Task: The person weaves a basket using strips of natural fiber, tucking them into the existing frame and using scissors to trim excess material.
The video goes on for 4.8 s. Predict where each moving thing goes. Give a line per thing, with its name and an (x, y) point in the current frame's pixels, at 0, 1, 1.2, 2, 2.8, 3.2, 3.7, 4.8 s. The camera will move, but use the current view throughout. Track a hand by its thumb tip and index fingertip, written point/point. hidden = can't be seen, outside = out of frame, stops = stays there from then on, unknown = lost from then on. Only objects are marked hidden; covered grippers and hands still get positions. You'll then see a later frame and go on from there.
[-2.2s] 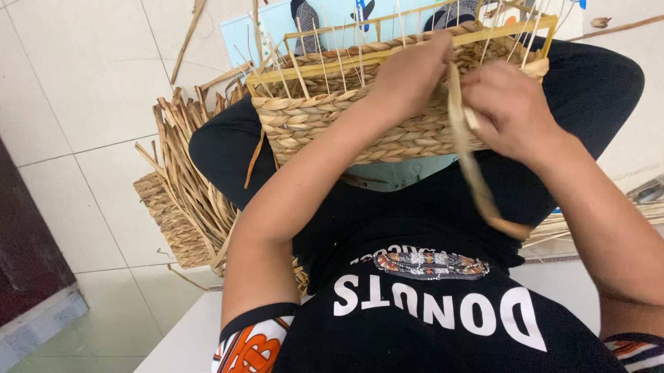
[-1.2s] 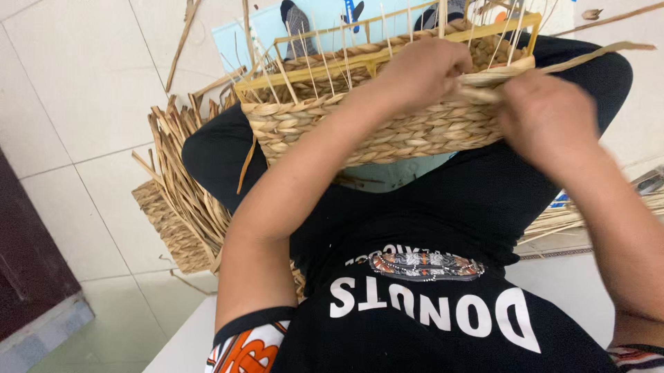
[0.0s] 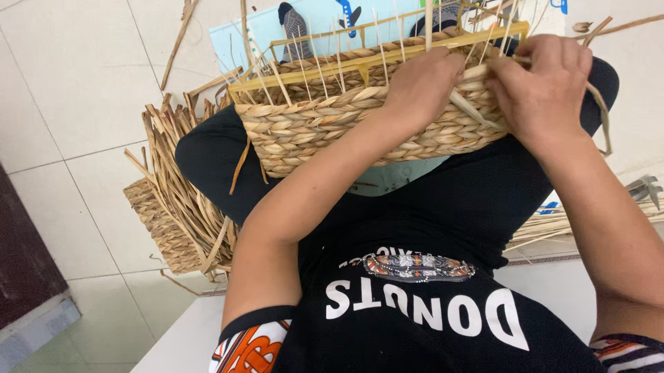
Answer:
long fiber strip with brown tip: (593, 93) (542, 128) (561, 92) (541, 56) (598, 83) (526, 54) (554, 40) (517, 75)
short fiber strip with orange tip: (472, 112) (476, 101) (512, 124) (495, 141) (492, 109) (524, 76) (511, 95) (510, 87)
left hand: (460, 72)/(450, 78) (474, 74)/(471, 76) (477, 75)/(473, 76) (474, 75)/(472, 70) (482, 69)/(491, 59) (490, 65)/(485, 65) (483, 73)/(479, 78) (501, 64)/(499, 64)
right hand: (498, 78)/(503, 58) (529, 74)/(504, 72) (499, 111)/(494, 91) (519, 72)/(498, 80) (494, 129)/(525, 92) (525, 63)/(540, 59) (525, 45)/(514, 61) (519, 100)/(537, 91)

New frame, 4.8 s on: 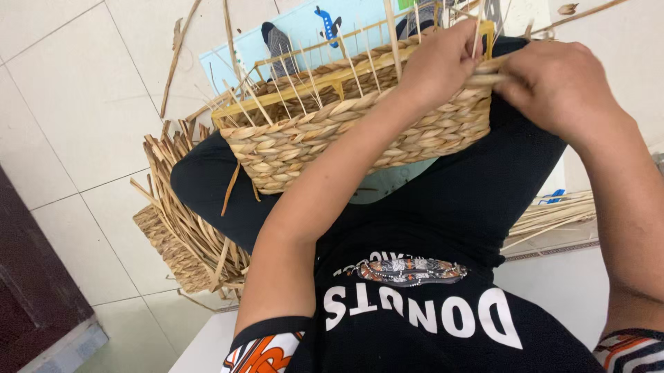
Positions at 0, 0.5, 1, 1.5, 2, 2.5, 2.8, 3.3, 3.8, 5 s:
woven basket with yellow frame: (351, 112) (350, 110) (350, 106) (355, 107) (355, 106) (353, 109) (350, 109) (354, 102) (382, 131) (346, 120)
long fiber strip with brown tip: (493, 67) (509, 31) (493, 28) (488, 18) (520, 38) (555, 41) (570, 26) (561, 29) (392, 131) (329, 125)
short fiber strip with orange tip: (488, 80) (505, 57) (495, 82) (517, 83) (520, 81) (521, 70) (517, 74) hidden hidden hidden
wide pale fiber strip: hidden hidden hidden hidden hidden hidden hidden hidden (361, 130) (405, 109)
left hand: (477, 57)/(475, 58) (481, 47)/(471, 53) (477, 57)/(476, 49) (483, 53)/(489, 44) (482, 52)/(486, 53) (493, 37)/(499, 21) (522, 24)/(530, 12) (507, 44)/(509, 32) (302, 143)/(303, 133) (288, 146)/(282, 139)
right hand: (498, 92)/(514, 81) (510, 68)/(529, 59) (485, 31)/(487, 26) (500, 34)/(501, 36) (555, 23)/(551, 20) (614, 45)/(603, 45) (584, 57)/(570, 42) (602, 39)/(612, 25) (466, 75)/(469, 60) (361, 162)/(350, 158)

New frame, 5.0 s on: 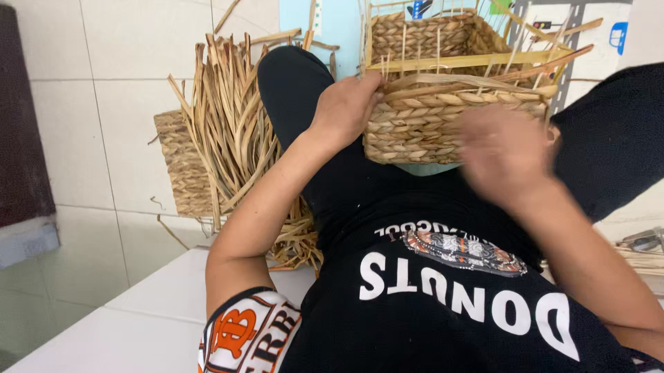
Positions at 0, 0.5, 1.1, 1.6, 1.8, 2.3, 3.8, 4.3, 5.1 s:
woven basket with yellow frame: (451, 91) (451, 91) (454, 87) (447, 84) (440, 86) (446, 89) (455, 98) (454, 92) (427, 83)
long fiber strip with brown tip: (467, 80) (461, 67) (484, 79) (519, 173) (509, 164) (443, 127) stops
short fiber strip with orange tip: hidden (378, 128) (413, 181) stops
wide pale fiber strip: (550, 91) (435, 86) (526, 135) hidden hidden hidden hidden hidden hidden
left hand: (378, 97)/(374, 88) (380, 96)/(379, 88) (397, 88)/(389, 87) (396, 86)/(393, 86) (401, 82)/(397, 84) unknown
right hand: (467, 132)/(461, 124) (394, 162)/(400, 156) (418, 104)/(418, 99) (415, 102)/(424, 100) (435, 101)/(451, 106) (479, 112)/(522, 28) (443, 145)/(477, 52) (427, 124)/(457, 50) (463, 108)/(471, 72)

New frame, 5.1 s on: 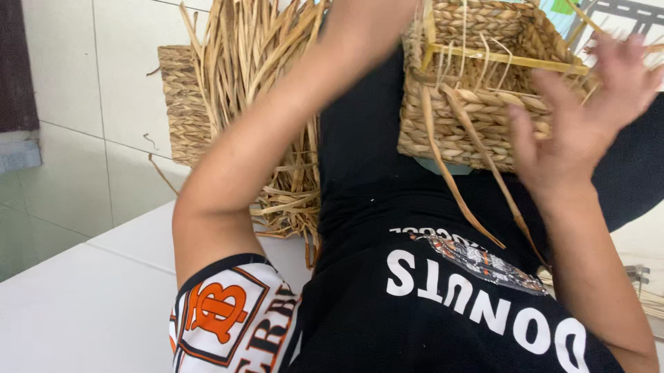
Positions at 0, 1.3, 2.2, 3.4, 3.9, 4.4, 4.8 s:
woven basket with yellow frame: (493, 85) (493, 85) (493, 85) (516, 84) (515, 88) (517, 85) (521, 86)
long fiber strip with brown tip: (493, 171) (493, 171) (493, 171) (628, 101) (597, 98) (577, 96) (608, 103)
short fiber strip with orange tip: (448, 181) (448, 181) (448, 181) (448, 181) (448, 181) (611, 139) (535, 46)
wide pale fiber strip: hidden hidden hidden hidden (596, 167) (633, 184) (639, 187)
right hand: (517, 109)/(540, 70) (420, 117)/(424, 122) (459, 122)/(465, 102) (471, 93)/(476, 84) (446, 92)/(457, 93) (494, 125)/(497, 121) (482, 84)/(476, 68)

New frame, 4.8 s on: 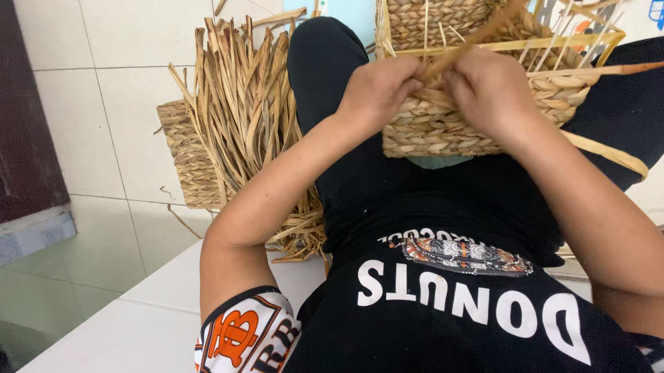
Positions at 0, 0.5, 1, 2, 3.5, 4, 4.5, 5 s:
woven basket with yellow frame: (486, 73) (486, 71) (481, 73) (486, 73) (475, 62) (463, 67) (471, 63) (474, 61)
long fiber strip with brown tip: (576, 72) (568, 49) (462, 83) (580, 189) hidden (510, 133) (506, 161) (516, 170)
short fiber strip with orange tip: (477, 36) (578, 96) (462, 99) hidden (554, 114) (504, 111) (506, 114) (512, 117)
wide pale fiber strip: (602, 151) (542, 143) (493, 136) (572, 96) (525, 160) (567, 58) (578, 47) (475, 17)
left hand: (420, 82)/(418, 75) (427, 75)/(423, 76) (428, 72)/(426, 71) (442, 77)/(432, 76) (421, 82)/(417, 68) (427, 72)/(423, 61) (430, 73)/(424, 66) (432, 77)/(424, 75)
right hand: (443, 79)/(434, 65) (446, 91)/(446, 93) (478, 97)/(490, 93) (450, 112)/(461, 109) (436, 79)/(445, 69) (447, 60)/(415, 49) (467, 35)/(453, 25) outside

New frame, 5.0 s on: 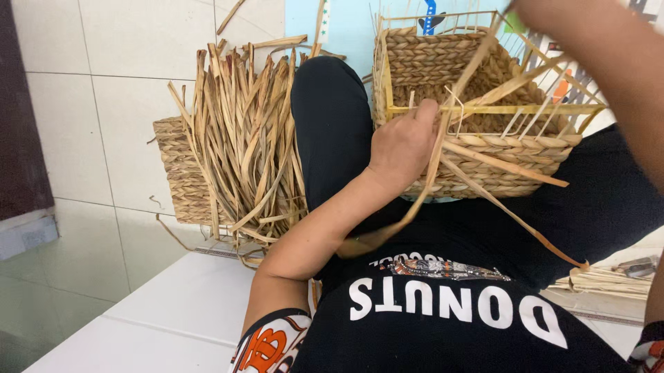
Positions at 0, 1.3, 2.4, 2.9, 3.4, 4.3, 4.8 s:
long fiber strip with brown tip: (508, 214) (512, 211) (507, 202) (507, 200) (512, 199) (518, 200) (518, 197)
short fiber strip with orange tip: (505, 166) (508, 165) (475, 149) (490, 152) (507, 155) (510, 162) (510, 156)
wide pale fiber strip: (472, 67) (556, 79) (473, 120) (461, 123) (510, 134) (367, 191) (343, 239)
left hand: (434, 122)/(427, 120) (445, 119)/(442, 116) (444, 119)/(448, 111) (444, 116)/(447, 110) (443, 107)/(440, 97) (446, 135)/(451, 110) (441, 129)/(450, 110)
right hand: (497, 13)/(505, 19) (509, 91)/(497, 83) (498, 119)/(510, 118) (456, 148)/(475, 128) (550, 161)/(568, 154) (359, 246)/(363, 200) (362, 338)/(348, 293)

